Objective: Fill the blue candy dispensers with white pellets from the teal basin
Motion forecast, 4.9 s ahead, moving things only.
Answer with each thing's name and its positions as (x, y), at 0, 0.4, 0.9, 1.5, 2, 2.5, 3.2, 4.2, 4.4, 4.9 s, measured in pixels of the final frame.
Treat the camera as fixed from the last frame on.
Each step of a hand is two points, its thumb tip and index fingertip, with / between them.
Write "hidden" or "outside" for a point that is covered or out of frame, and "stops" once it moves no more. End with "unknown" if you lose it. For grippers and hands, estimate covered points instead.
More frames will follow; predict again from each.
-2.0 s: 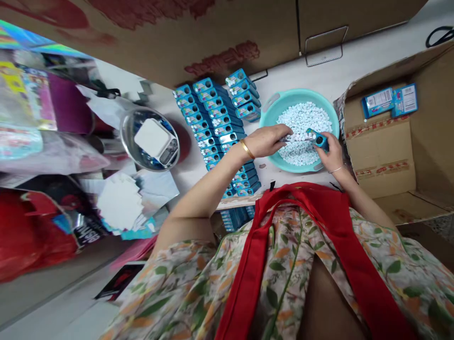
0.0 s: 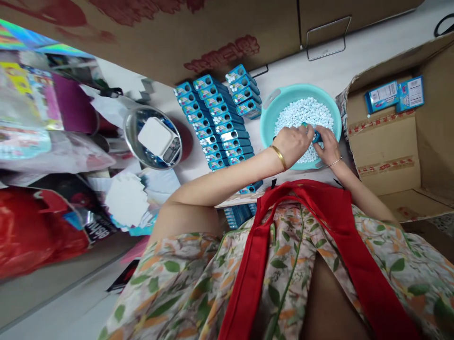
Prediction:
metal scoop: (309, 133) (298, 116) (307, 144) (307, 129) (297, 117) (310, 145) (306, 131) (230, 113) (245, 114) (292, 124)
blue candy dispenser: (314, 135) (320, 128) (328, 116) (314, 133) (322, 123) (326, 116) (313, 133) (239, 122) (249, 119) (247, 116)
blue candy dispenser: (382, 96) (382, 96) (382, 96) (382, 96) (382, 96) (382, 96) (382, 96) (380, 100) (377, 96) (381, 116)
left hand: (302, 137)/(307, 131) (286, 123)/(291, 120) (300, 151)/(309, 145) (297, 135)/(303, 133) (286, 121)/(291, 119) (300, 153)/(311, 147) (295, 136)/(300, 135) (237, 127)/(228, 121) (249, 127)/(243, 118) (284, 132)/(287, 125)
right hand: (311, 142)/(310, 129) (318, 138)/(322, 124) (326, 128)/(333, 112) (311, 140)/(310, 127) (319, 134)/(324, 120) (324, 128)/(331, 112) (314, 142)/(310, 128) (379, 102)/(407, 89) (368, 97)/(394, 89) (370, 119)/(396, 99)

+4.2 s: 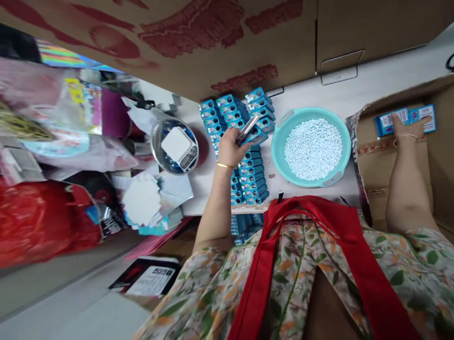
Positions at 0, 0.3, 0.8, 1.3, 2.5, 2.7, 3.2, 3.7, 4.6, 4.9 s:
metal scoop: (247, 129) (259, 129) (303, 140) (312, 157) (316, 153) (306, 131) (318, 159) (310, 153) (303, 157) (320, 152)
blue candy dispenser: (254, 138) (263, 134) stops
blue candy dispenser: (392, 122) (389, 119) (392, 141) (332, 198) (322, 158) (329, 159) (339, 159) (325, 158) (339, 163) (334, 168)
left hand: (252, 142)/(244, 136) (262, 141)/(257, 133) (295, 148)/(297, 141) (307, 161)/(314, 159) (302, 153)/(306, 153) (295, 139)/(299, 136) (310, 166)/(317, 161) (298, 158)/(305, 152) (296, 162)/(301, 160) (314, 159)/(319, 153)
right hand: (391, 125)/(419, 115) (379, 120)/(406, 114) (380, 145)/(408, 126) (342, 194)/(323, 188) (314, 166)/(326, 147) (318, 168)/(335, 147) (322, 171)/(347, 147) (318, 166)/(331, 146) (323, 171)/(346, 150) (319, 176)/(339, 156)

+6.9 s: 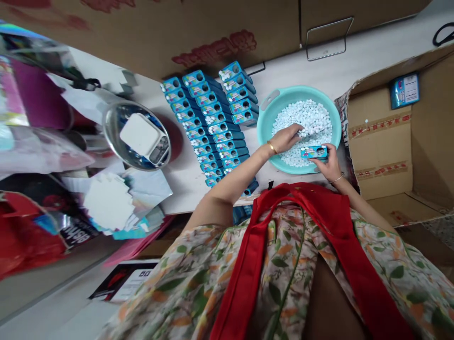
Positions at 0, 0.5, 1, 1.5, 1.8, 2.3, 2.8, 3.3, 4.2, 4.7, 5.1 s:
metal scoop: (309, 131) (300, 143) (294, 141) (290, 133) (226, 122) (248, 120) (248, 121) (249, 112) (294, 123) (313, 117) (316, 138)
blue candy dispenser: (314, 152) (308, 145) (306, 149) (288, 143) (238, 130) (251, 126) stops
blue candy dispenser: (405, 91) (405, 91) (405, 91) (405, 91) (405, 91) (405, 91) (405, 91) (402, 90) (386, 122) (324, 134) (310, 165)
left hand: (299, 139)/(303, 131) (288, 147)/(292, 144) (286, 147)/(284, 143) (281, 148)/(278, 139) (235, 137)/(224, 135) (250, 134)/(246, 126) (250, 129)/(249, 127) (252, 124)/(248, 123) (285, 131)/(286, 127) (320, 139)/(311, 134) (314, 163)/(304, 155)
right hand: (309, 160)/(321, 146) (304, 148)/(310, 140) (300, 152)/(311, 143) (321, 142)/(334, 124) (369, 118)/(374, 113) (375, 108)/(377, 103) (249, 117)/(245, 108) (384, 77)/(387, 79) (389, 124)/(400, 114) (336, 143)/(345, 125) (312, 173)/(314, 142)

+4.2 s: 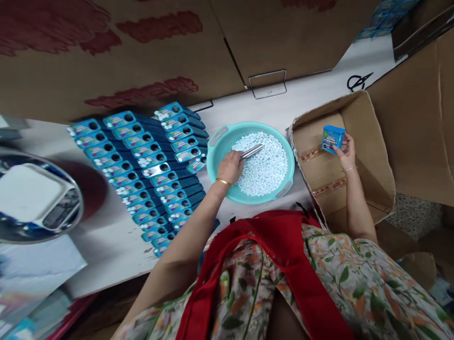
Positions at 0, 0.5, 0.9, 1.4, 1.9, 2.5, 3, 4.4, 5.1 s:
metal scoop: (251, 151) (262, 149) (269, 167) (246, 149) (268, 166) (250, 172) (259, 171) (259, 170) (266, 164)
blue candy dispenser: (333, 140) (282, 157) (273, 189) (275, 176) (293, 167) (276, 160) (276, 163) (276, 161) (287, 152)
left hand: (243, 160)/(244, 155) (272, 169)/(265, 162) (270, 193)/(261, 184) (242, 155)/(247, 154) (264, 175)/(271, 167) (236, 178)/(245, 171) (244, 174)/(250, 171) (246, 174)/(252, 173) (261, 169)/(267, 165)
right hand: (332, 145)/(339, 135) (288, 169)/(295, 150) (271, 201)/(270, 168) (289, 180)/(285, 171) (290, 177)/(290, 164) (277, 175)/(276, 163) (277, 175)/(276, 164) (274, 173)/(272, 161) (279, 167)/(287, 154)

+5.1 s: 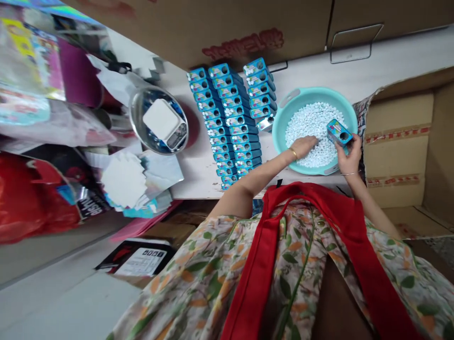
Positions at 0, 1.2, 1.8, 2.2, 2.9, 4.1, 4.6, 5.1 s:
metal scoop: (317, 141) (310, 124) (318, 148) (321, 142) (290, 138) (279, 144) (294, 144) (312, 143)
blue candy dispenser: (340, 134) (333, 137) (341, 129) (324, 140) (287, 149) (264, 128) stops
shallow open cardboard box: (410, 156) (410, 156) (410, 156) (410, 156) (410, 156) (410, 156) (404, 157) (423, 126)
left hand: (312, 145)/(317, 143) (298, 128)/(304, 125) (307, 150)/(310, 144) (310, 143)/(312, 143) (283, 155)/(281, 145) (287, 153)/(278, 154) unknown
right hand: (335, 145)/(346, 134) (333, 147)/(339, 136) (337, 140)/(347, 127) (327, 149)/(328, 137) (299, 160)/(302, 143) unknown

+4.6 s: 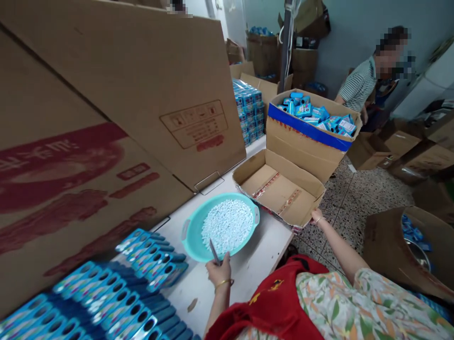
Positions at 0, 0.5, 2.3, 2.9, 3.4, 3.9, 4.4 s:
metal scoop: (205, 254) (218, 237) hidden (227, 221) (222, 221) (209, 219) (237, 222)
blue candy dispenser: hidden (332, 127) (250, 235) (242, 235) (237, 216) (240, 213) (244, 201)
shallow open cardboard box: (279, 189) (275, 174) stops
right hand: (303, 207)/(305, 209) (327, 133)/(329, 130) (260, 229)/(255, 231) (246, 239)/(242, 234) (245, 217)/(237, 214) (245, 216)/(241, 210) (246, 207)/(244, 196)

